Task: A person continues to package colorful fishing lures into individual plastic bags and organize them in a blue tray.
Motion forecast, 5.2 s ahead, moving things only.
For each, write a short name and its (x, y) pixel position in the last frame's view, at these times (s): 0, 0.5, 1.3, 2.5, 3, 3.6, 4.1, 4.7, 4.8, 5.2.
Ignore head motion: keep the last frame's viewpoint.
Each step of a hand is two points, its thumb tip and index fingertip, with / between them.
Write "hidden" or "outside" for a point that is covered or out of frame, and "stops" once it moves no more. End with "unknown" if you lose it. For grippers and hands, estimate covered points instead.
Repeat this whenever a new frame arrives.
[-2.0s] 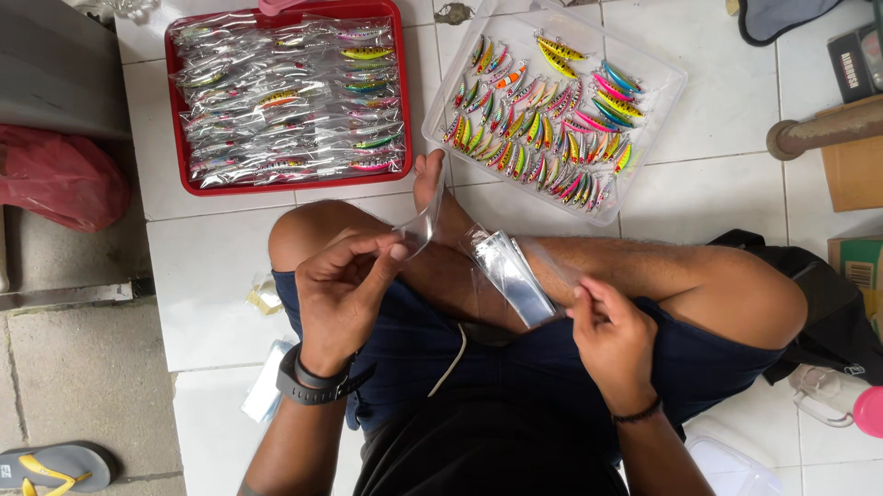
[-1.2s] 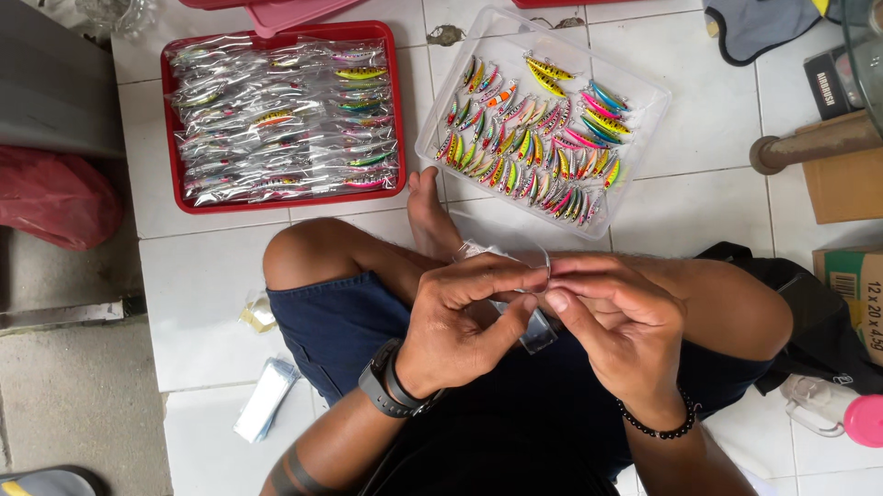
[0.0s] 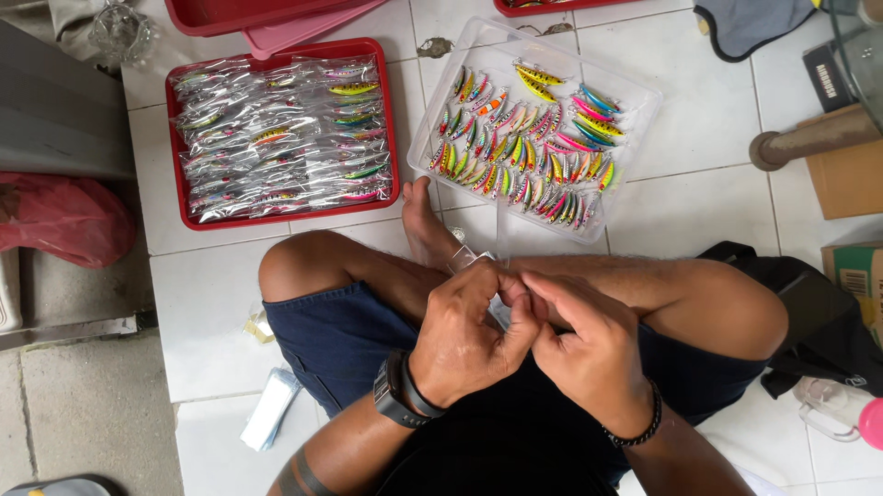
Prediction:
yellow black-spotted fishing lure: (539, 76) (539, 76) (539, 76) (550, 79) (584, 36) (586, 59) (577, 43) (521, 201) (510, 210) (481, 215)
yellow spotted fishing lure with orange belly: (537, 90) (537, 90) (537, 90) hidden (514, 70) (532, 82) (515, 57) (465, 230) (465, 227) (455, 230)
clear plastic bag: (502, 241) (516, 323) (510, 276) (433, 151) (457, 244) (420, 256) (311, 384) (249, 385) (262, 380) (288, 343)
left hand: (522, 299)/(512, 305) (522, 314)/(504, 314) (514, 253)/(509, 258) (455, 209)/(506, 227) (432, 356)/(514, 364) (418, 368)/(468, 379) (356, 341)/(363, 316) (291, 348)/(267, 347) (306, 344)/(277, 344) (332, 305)/(309, 316)
right hand: (537, 295)/(529, 276) (533, 337)/(533, 327) (512, 282)/(541, 285) (555, 86)/(552, 77) (589, 41)/(585, 33) (592, 53)/(588, 51) (587, 43)/(580, 31) (527, 209)/(518, 196) (517, 216)/(511, 204) (482, 214)/(480, 206)

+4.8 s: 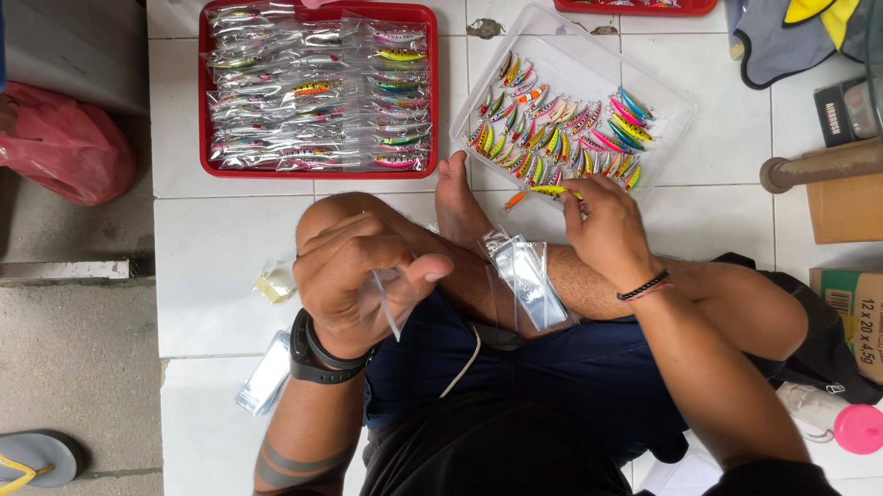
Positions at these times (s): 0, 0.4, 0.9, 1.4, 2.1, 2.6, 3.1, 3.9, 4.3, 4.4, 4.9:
yellow black-spotted fishing lure: (555, 192) (514, 196) (501, 174) (499, 184) (556, 160) (698, 203) (762, 226) (683, 190) (686, 177) (683, 178) (690, 172)
yellow spotted fishing lure with orange belly: (516, 200) (492, 206) (489, 206) (488, 202) stops
clear plastic bag: (390, 299) (406, 270) (410, 239) (426, 211) (452, 191) (548, 203) (585, 214) (621, 226) (622, 214) (625, 213) (634, 206)
left hand: (446, 265)/(402, 267) (459, 235)/(427, 246) (454, 209)/(430, 224) (460, 189)/(435, 204) (478, 180)/(446, 189) (570, 188)/(525, 195) (611, 201)/(560, 200) (631, 211)/(605, 196) (634, 196)/(604, 189) (636, 194)/(607, 185) (639, 185)/(614, 179)
right hand: (570, 195)/(564, 183) (522, 194)/(520, 185) (508, 180)/(505, 172) (502, 191)/(503, 186) (577, 173)/(570, 160) (752, 222)/(747, 182) (831, 256)/(805, 198) (713, 194)/(711, 152) (737, 170)/(724, 127) (733, 168)/(723, 128) (743, 155)/(734, 113)

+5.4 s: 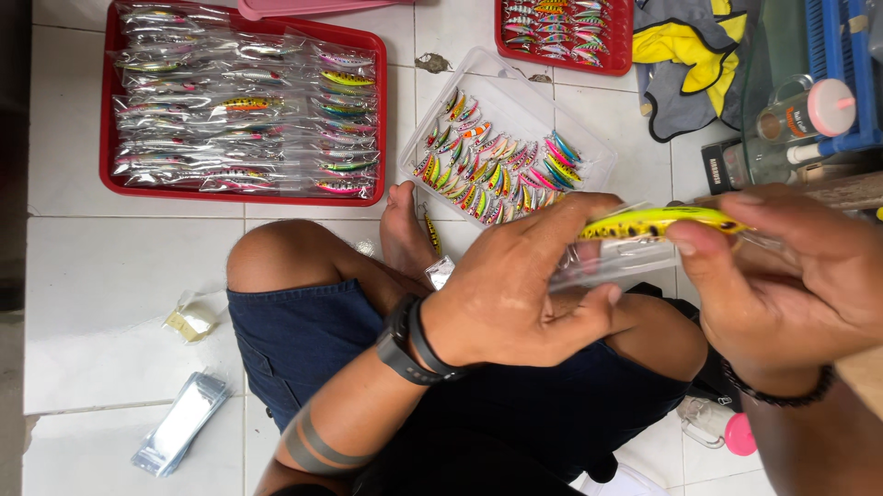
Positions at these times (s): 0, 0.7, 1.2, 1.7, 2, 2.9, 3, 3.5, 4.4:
yellow black-spotted fishing lure: (660, 223) (620, 275) (615, 286) (627, 280) (626, 283) hidden hidden hidden (352, 81)
clear plastic bag: (607, 259) (591, 296) (601, 302) (612, 303) (631, 301) (586, 212) (566, 200) (387, 204) (335, 80)
left hand: (604, 288)/(617, 215) (555, 337)/(621, 247) (627, 319)/(644, 295) (643, 300)/(642, 300) (687, 290)/(651, 305) (576, 221)/(618, 211) (552, 213)/(596, 197) (401, 196)/(411, 188) (322, 91)/(297, 56)
right hand: (676, 221)/(733, 212) (681, 288)/(693, 288) (685, 295)/(660, 274) (690, 297)/(662, 277) (669, 313)/(646, 282) (668, 175)/(700, 72) (603, 202)/(601, 106) (416, 191)/(407, 181) (476, 272)/(480, 254)

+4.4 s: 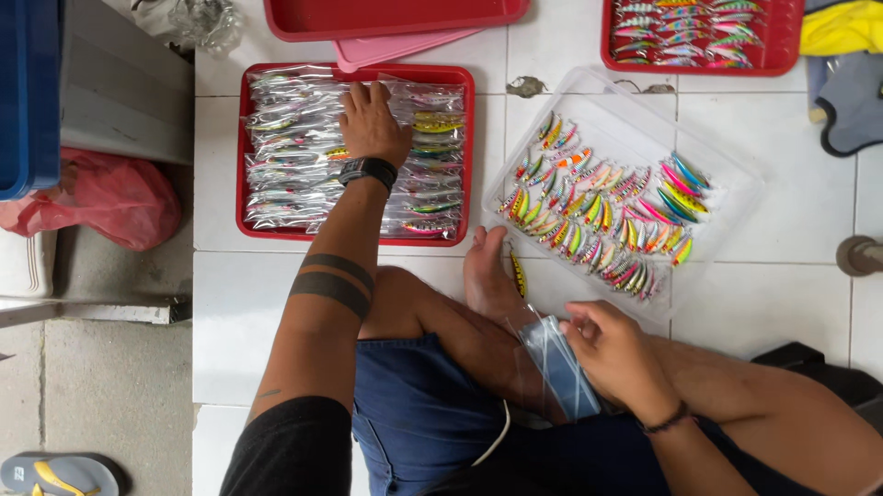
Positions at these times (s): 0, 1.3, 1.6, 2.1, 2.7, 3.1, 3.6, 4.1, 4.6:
clear plastic bag: hidden (597, 347) (635, 387) (556, 430) outside (514, 443) (518, 365) (534, 349) (547, 377)
left hand: (410, 133)/(385, 106) (597, 437)/(577, 422) (583, 439)/(578, 417) outside/(579, 490) outside (568, 489)/(580, 470) (577, 379)/(572, 378) (610, 360)/(579, 362) (576, 379)/(562, 373)
right hand: (562, 328)/(568, 308) (601, 332)/(608, 320) (590, 442)/(612, 426) outside/(595, 476) outside (592, 450)/(583, 435) (580, 397)/(581, 375) (576, 374)/(581, 361) (565, 391)/(587, 383)

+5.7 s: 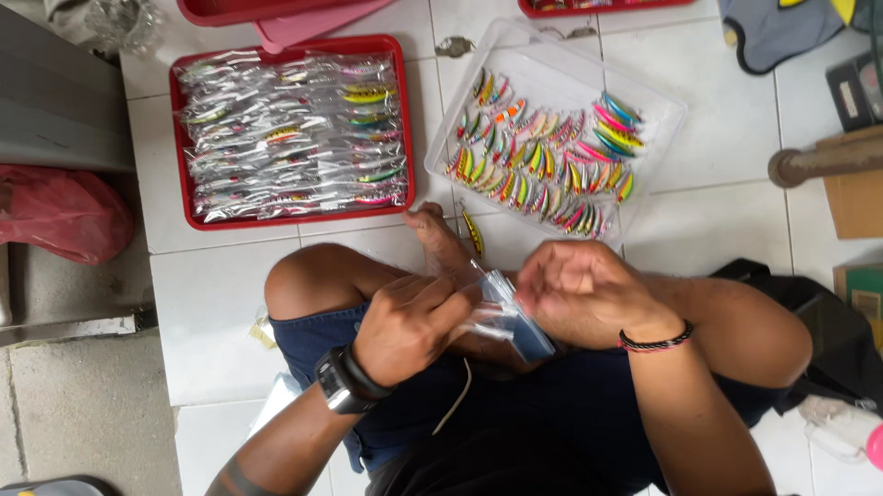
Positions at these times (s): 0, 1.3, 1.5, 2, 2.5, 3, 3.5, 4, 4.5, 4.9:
yellow spotted fishing lure with orange belly: (473, 231) (477, 228) (515, 224) (595, 300) (650, 343) (575, 361) (522, 368) (574, 334) (618, 313) (568, 308)
clear plastic bag: (486, 317) outside (377, 276) (424, 305) (410, 351) (421, 382) (444, 386) (449, 368) (509, 360) (479, 359)
left hand: (486, 322)/(484, 301) (538, 470)/(526, 438) (414, 266)/(402, 245) (488, 281)/(464, 260) (503, 310)/(479, 280) (527, 324)/(511, 289) (586, 341)/(544, 288) (564, 308)/(537, 271) (588, 309)/(563, 276) (595, 316)/(556, 251)
right hand: (522, 304)/(515, 277) (491, 236)/(497, 223) (536, 226)/(537, 206) (660, 282)/(673, 250) (728, 357)/(734, 283) (668, 346)/(665, 281) (632, 337)/(629, 290) (677, 330)/(699, 275) (735, 301)/(722, 226) (681, 301)/(721, 260)

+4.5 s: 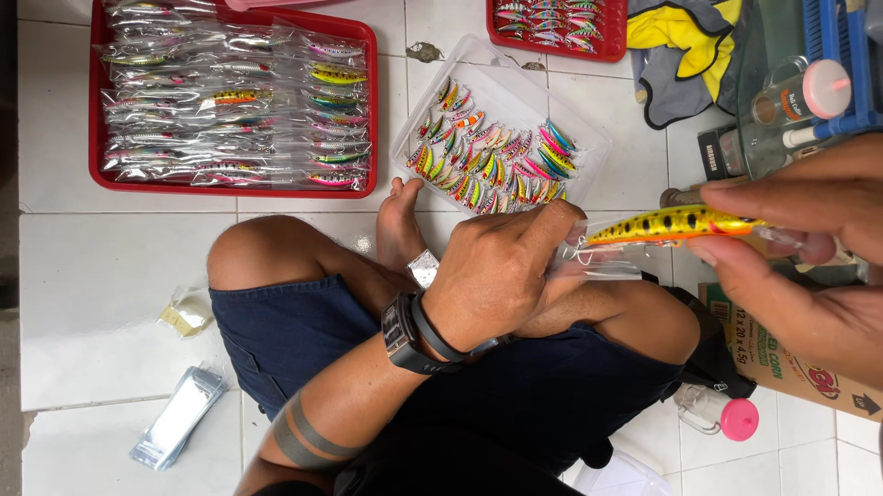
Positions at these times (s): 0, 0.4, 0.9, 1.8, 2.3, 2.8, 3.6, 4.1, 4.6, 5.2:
yellow spotted fishing lure with orange belly: (673, 226) (638, 222) (594, 244) (587, 248) (427, 116) (343, 46) (337, 56) (351, 56) stops
clear plastic bag: (596, 258) (589, 249) (594, 256) (608, 226) (490, 211) (330, 39) (333, 55) (343, 55) stops
clear plastic bag: hidden hidden hidden hidden hidden hidden hidden (461, 290) (536, 287) (576, 272)
left hand: (589, 263)/(569, 234) (605, 262)/(568, 211) (603, 259)/(576, 212) (651, 267)/(628, 237) (509, 229)/(516, 217) (307, 15)/(308, 14) (336, 73)/(339, 59) (456, 173)/(463, 161) (554, 331)/(552, 325) (582, 332)/(585, 307)
right hand: (715, 246)/(713, 185) (673, 249)/(714, 208) (661, 249)/(661, 241) (625, 228)/(587, 239) (509, 219)/(504, 203) (439, 103)/(433, 68) (466, 314)/(472, 288) (482, 309)/(481, 302) (534, 311)/(520, 305) (576, 335)/(581, 314)

